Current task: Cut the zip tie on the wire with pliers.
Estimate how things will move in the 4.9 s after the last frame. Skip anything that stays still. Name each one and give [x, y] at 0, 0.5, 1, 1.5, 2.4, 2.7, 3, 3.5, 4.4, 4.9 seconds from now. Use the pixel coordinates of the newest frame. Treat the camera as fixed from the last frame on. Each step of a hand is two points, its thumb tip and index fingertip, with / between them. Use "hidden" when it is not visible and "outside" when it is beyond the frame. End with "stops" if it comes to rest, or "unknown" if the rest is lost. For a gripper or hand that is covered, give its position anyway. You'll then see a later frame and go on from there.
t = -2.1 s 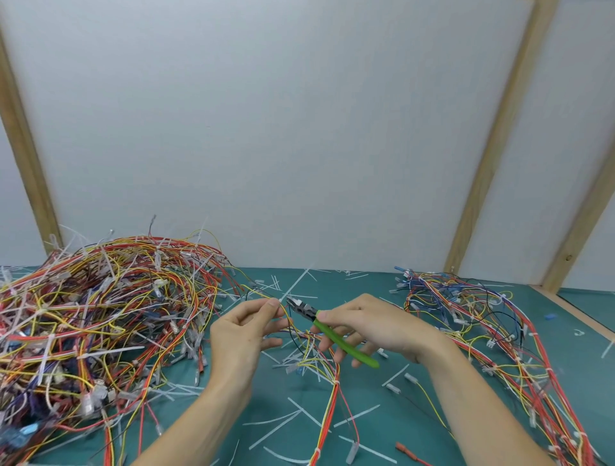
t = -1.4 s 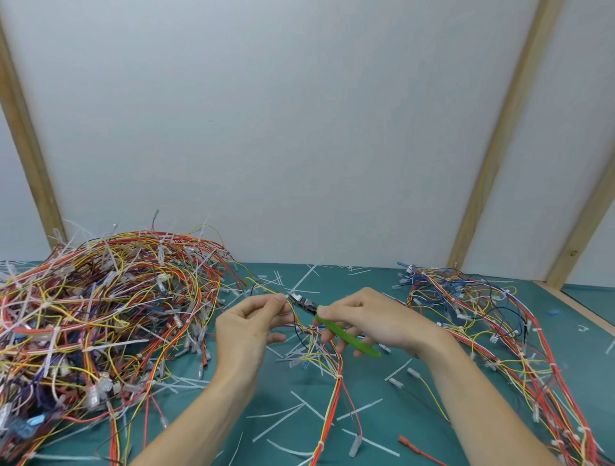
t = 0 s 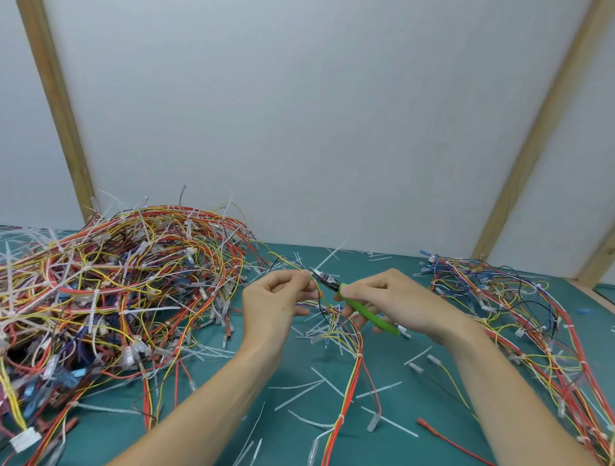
green-handled cutting pliers: [348, 298] [327, 281] [329, 277] [386, 275] [419, 234] [391, 244] [372, 265] [385, 254] [363, 296] [362, 298]
red and yellow wire harness with zip ties: [359, 355] [360, 354] [359, 354] [345, 348] [376, 303] [376, 330] [343, 323] [329, 331] [332, 349] [332, 350]
left hand: [305, 274]/[308, 279] [303, 273]/[306, 278] [297, 274]/[301, 277] [267, 258]/[263, 254] [308, 291]/[323, 266] [308, 253]/[323, 226] [333, 274]/[329, 271] [307, 277]/[312, 290] [316, 292]/[305, 290] [316, 294]/[306, 282]
right hand: [339, 287]/[335, 303] [330, 278]/[340, 312] [335, 274]/[353, 299] [367, 307]/[375, 286] [378, 246]/[393, 232] [361, 263]/[365, 247] [338, 266]/[335, 262] [364, 270]/[374, 259] [351, 305]/[344, 281] [349, 308]/[348, 287]

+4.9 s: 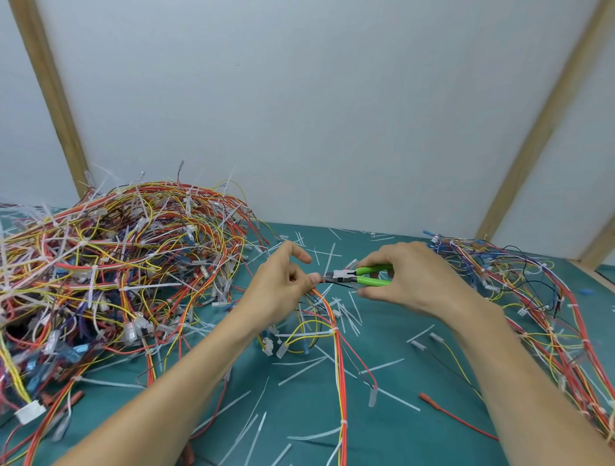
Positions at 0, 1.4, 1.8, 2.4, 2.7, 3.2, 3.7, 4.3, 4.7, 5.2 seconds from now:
green-handled cutting pliers: [366, 277] [352, 256] [355, 267] [374, 280] [375, 279] [369, 284] [366, 288] [386, 241] [361, 254] [410, 221]
red and yellow wire harness with zip ties: [335, 328] [350, 313] [357, 308] [357, 302] [355, 301] [361, 307] [359, 314] [355, 301] [370, 296] [394, 262]
left hand: [319, 272]/[309, 261] [326, 270]/[329, 263] [325, 275]/[327, 275] [328, 278]/[311, 256] [328, 279]/[309, 254] [330, 282]/[314, 256] [330, 284]/[315, 257] [330, 280]/[315, 252] [330, 259]/[319, 236] [295, 224]/[307, 225]
right hand: [354, 286]/[352, 265] [325, 277]/[338, 273] [330, 283]/[332, 278] [362, 296]/[366, 290] [361, 295]/[364, 285] [357, 299]/[357, 289] [348, 301]/[356, 301] [365, 251]/[377, 261] [340, 278]/[348, 268] [378, 242]/[389, 228]

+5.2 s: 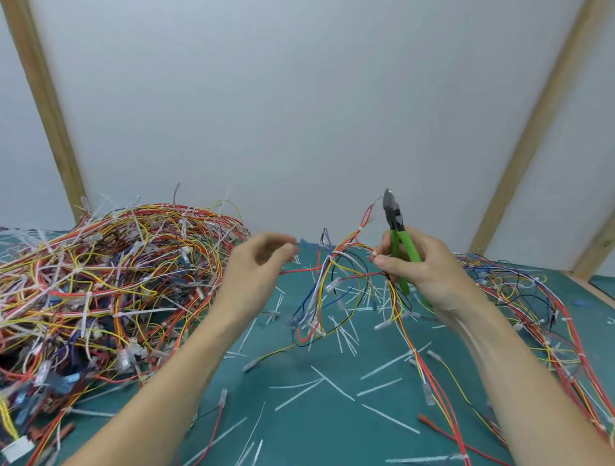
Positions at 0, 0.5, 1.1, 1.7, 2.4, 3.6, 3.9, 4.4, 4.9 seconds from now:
green-handled cutting pliers: [402, 240] [387, 246] [380, 248] [357, 259] [365, 253] [372, 280] [372, 280] [382, 264] [373, 276]
red and yellow wire harness with zip ties: [388, 281] [376, 288] [362, 281] [365, 315] [363, 311] [353, 310] [352, 308] [348, 298] [342, 299]
left hand: [290, 246]/[301, 246] [316, 284]/[314, 258] [322, 284]/[333, 277] [318, 275]/[328, 271] [319, 267]/[320, 275] [324, 284]/[317, 283] [324, 284]/[316, 284] [291, 270]/[310, 256] [272, 234]/[310, 242]
right hand: [372, 261]/[381, 247] [357, 263]/[365, 257] [352, 268]/[359, 261] [334, 278]/[345, 271] [332, 262]/[346, 261] [363, 293]/[354, 280] [367, 293]/[356, 279] [365, 290]/[370, 274] [355, 300]/[358, 283]

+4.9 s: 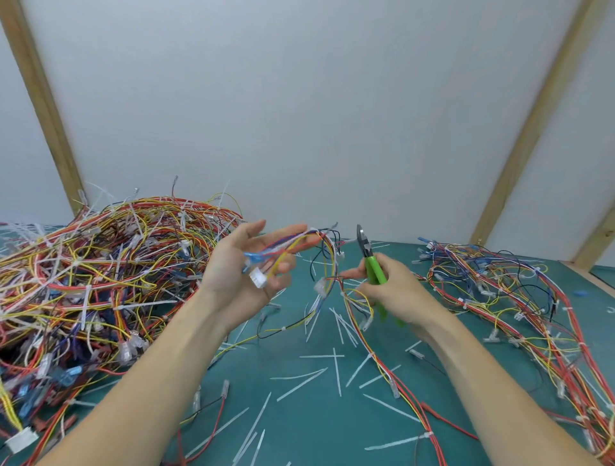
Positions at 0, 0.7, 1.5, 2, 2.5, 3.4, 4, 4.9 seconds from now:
green-handled cutting pliers: [374, 267] [387, 256] [369, 247] [371, 263] [368, 259] [372, 275] [369, 282] [382, 254]
red and yellow wire harness with zip ties: [343, 290] [366, 284] [350, 285] [374, 298] [367, 292] [371, 299] [365, 307] [358, 275]
left hand: [272, 226]/[310, 233] [242, 233]/[244, 241] [320, 255]/[326, 247] [333, 276]/[345, 262] [323, 267]/[321, 285] [325, 274]/[320, 286] [325, 276]/[317, 293] [302, 251]/[305, 270]
right hand: [355, 292]/[359, 275] [359, 276]/[367, 260] [337, 275]/[347, 256] [359, 293]/[347, 278] [346, 281]/[341, 268] [368, 288]/[351, 270] [363, 293]/[356, 285] [363, 263]/[364, 269]

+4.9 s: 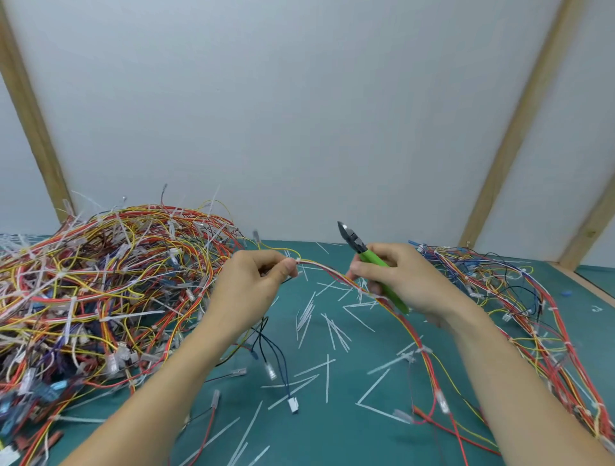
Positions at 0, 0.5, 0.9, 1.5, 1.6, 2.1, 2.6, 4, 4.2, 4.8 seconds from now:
green-handled cutting pliers: [371, 259] [371, 254] [358, 262] [363, 281] [365, 287] [367, 294] [365, 295] [372, 272] [366, 275] [404, 258]
red and yellow wire harness with zip ties: [348, 281] [347, 261] [353, 289] [311, 276] [314, 280] [322, 296] [316, 287] [315, 246] [330, 267] [312, 289]
left hand: [292, 257]/[295, 276] [275, 249]/[282, 256] [332, 284]/[328, 268] [300, 273]/[303, 288] [304, 277]/[306, 289] [320, 292]/[315, 308] [320, 282]/[311, 297] [279, 258]/[282, 237] [326, 281]/[331, 260] [320, 288]/[314, 298]
right hand: [352, 269]/[354, 274] [349, 271]/[352, 265] [334, 283]/[330, 277] [344, 294]/[356, 298] [349, 303]/[353, 299] [360, 308]/[348, 304] [356, 312]/[355, 314] [351, 285]/[347, 288] [343, 292]/[335, 292] [381, 261]/[385, 273]

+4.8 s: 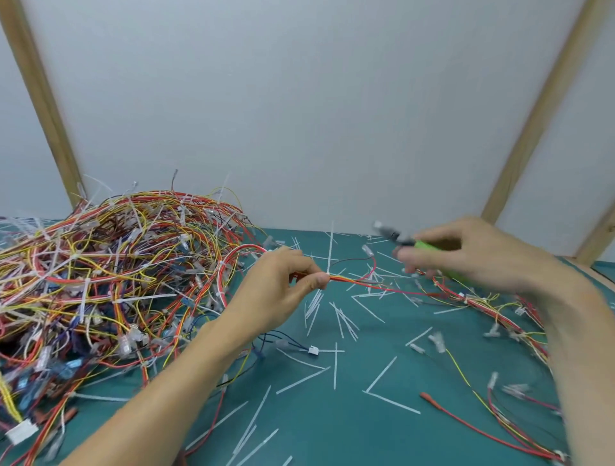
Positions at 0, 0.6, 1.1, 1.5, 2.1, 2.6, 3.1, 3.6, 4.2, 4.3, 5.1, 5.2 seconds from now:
green-handled cutting pliers: [419, 246] [380, 272] [377, 277] [379, 282] [401, 256] [333, 338] [345, 361] stops
red and yellow wire harness with zip ties: [322, 277] [325, 276] [325, 277] [328, 278] [318, 268] [300, 252] [310, 252] [344, 226] [332, 245] [352, 259] [422, 182] [421, 175]
left hand: [330, 276]/[324, 286] [332, 275]/[328, 277] [333, 276]/[329, 278] [335, 276]/[327, 281] [320, 266]/[311, 277] [297, 250]/[299, 255] [304, 255]/[313, 254] [300, 227]/[300, 212] [325, 247]/[314, 264] [351, 256]/[339, 259] [277, 208]/[295, 224] [279, 214]/[297, 229]
right hand: [395, 250]/[398, 262] [360, 289]/[356, 273] [358, 291]/[354, 278] [361, 292]/[359, 289] [376, 262]/[397, 276] [328, 361]/[328, 339] [318, 266]/[312, 276] [407, 200]/[401, 203] [394, 213]/[395, 213] [350, 230]/[345, 209] [432, 186]/[422, 194] [432, 183]/[418, 189]

